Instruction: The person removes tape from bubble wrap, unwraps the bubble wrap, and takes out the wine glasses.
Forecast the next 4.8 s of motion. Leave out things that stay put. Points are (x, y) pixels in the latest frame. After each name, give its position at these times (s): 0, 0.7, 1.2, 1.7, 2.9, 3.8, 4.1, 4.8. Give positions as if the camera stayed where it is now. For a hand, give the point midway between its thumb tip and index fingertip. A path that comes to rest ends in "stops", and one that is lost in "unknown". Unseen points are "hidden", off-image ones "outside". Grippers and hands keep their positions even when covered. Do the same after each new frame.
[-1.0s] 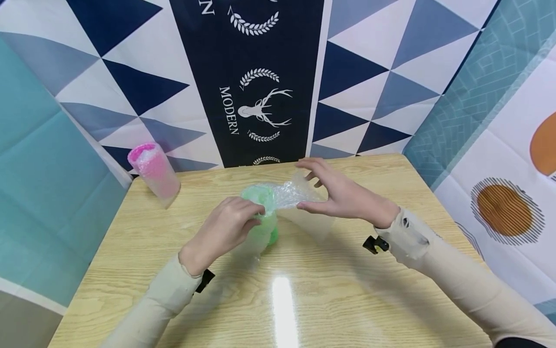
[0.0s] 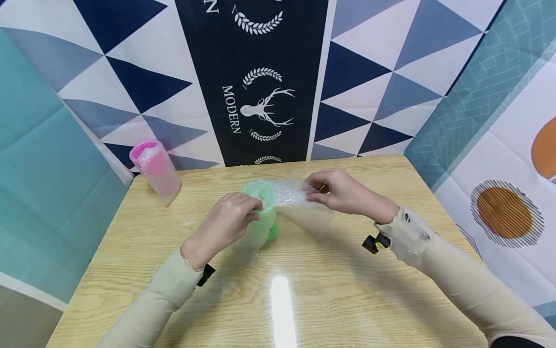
clear bubble wrap sheet: (278, 198) (275, 193) (276, 192) (276, 190) (275, 191) (275, 190) (276, 189) (278, 186)
left hand: (268, 215) (260, 214) (260, 213) (265, 213) (255, 215) (256, 215) (258, 215) (265, 214)
right hand: (315, 196) (330, 187) (326, 172) (316, 179) (336, 185) (320, 186) (305, 182) (300, 191)

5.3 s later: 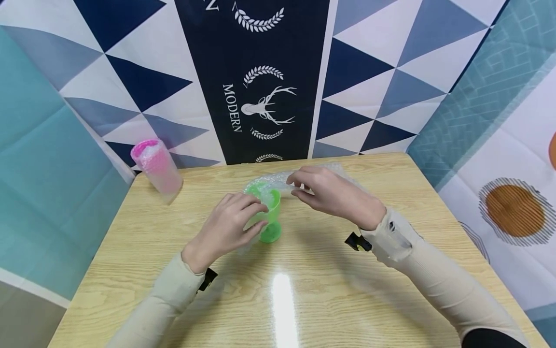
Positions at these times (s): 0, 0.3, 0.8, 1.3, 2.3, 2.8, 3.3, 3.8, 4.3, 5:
clear bubble wrap sheet: (278, 186) (279, 190) (277, 191) (280, 190) (280, 194) (278, 194) (278, 195) (280, 195) stops
left hand: (275, 217) (274, 219) (267, 217) (261, 216) (261, 217) (269, 220) (269, 220) (264, 220) stops
right hand: (299, 190) (303, 193) (308, 193) (315, 193) (296, 196) (294, 203) (296, 203) (304, 201) (312, 198) (319, 196)

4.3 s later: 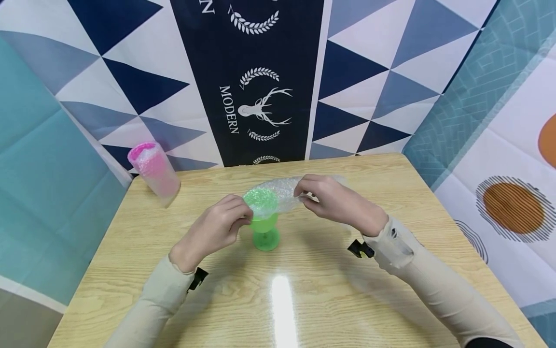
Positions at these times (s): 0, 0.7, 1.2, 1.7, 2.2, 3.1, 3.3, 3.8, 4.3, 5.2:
left hand: (258, 220) (258, 220) (255, 223) (256, 222) (267, 222) (257, 208) (256, 207) (269, 208) (267, 210) (238, 198)
right hand: (307, 198) (315, 196) (318, 196) (312, 197) (296, 208) (297, 196) (297, 195) (288, 199) (289, 204) (321, 199)

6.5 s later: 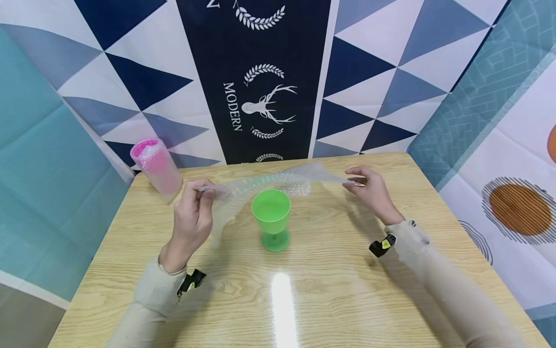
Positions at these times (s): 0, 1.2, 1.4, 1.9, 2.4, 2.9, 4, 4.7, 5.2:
clear bubble wrap sheet: (275, 184) (280, 184) (277, 180) (285, 182) (292, 183) (298, 181) (299, 190) (308, 186) (312, 191)
left hand: (220, 189) (218, 176) (213, 167) (212, 146) (227, 149) (240, 168) (251, 195) (258, 195) (255, 198)
right hand: (355, 178) (365, 161) (369, 157) (375, 153) (379, 157) (381, 161) (366, 189) (374, 192) (381, 196)

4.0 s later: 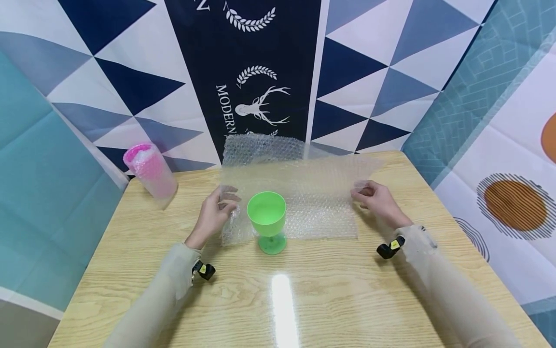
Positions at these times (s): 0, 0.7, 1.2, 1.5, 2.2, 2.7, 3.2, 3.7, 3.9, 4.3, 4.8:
clear bubble wrap sheet: (295, 191) (303, 187) (308, 192) (310, 198) (313, 200) (321, 201) (326, 201) stops
left hand: (246, 197) (253, 197) (250, 200) (252, 204) (255, 209) (255, 209) (257, 214) (276, 230) (280, 233) (284, 232) (286, 235)
right hand: (362, 189) (370, 192) (377, 195) (375, 203) (378, 216) (387, 216) (392, 216) stops

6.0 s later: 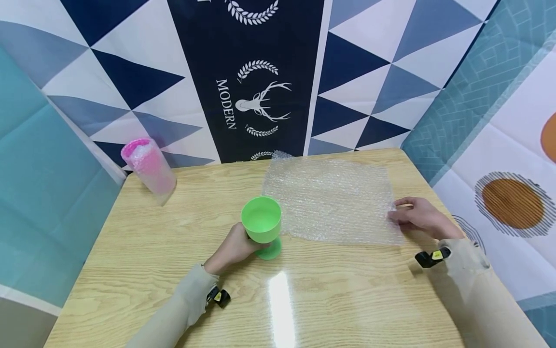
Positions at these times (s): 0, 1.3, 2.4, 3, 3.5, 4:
green plastic wine glass: (262, 226) (262, 227) (262, 227) (254, 228) (243, 229) (226, 219)
left hand: (279, 235) (280, 235) (279, 235) (271, 235) (260, 234) (244, 227)
right hand: (400, 209) (366, 188) (359, 198) stops

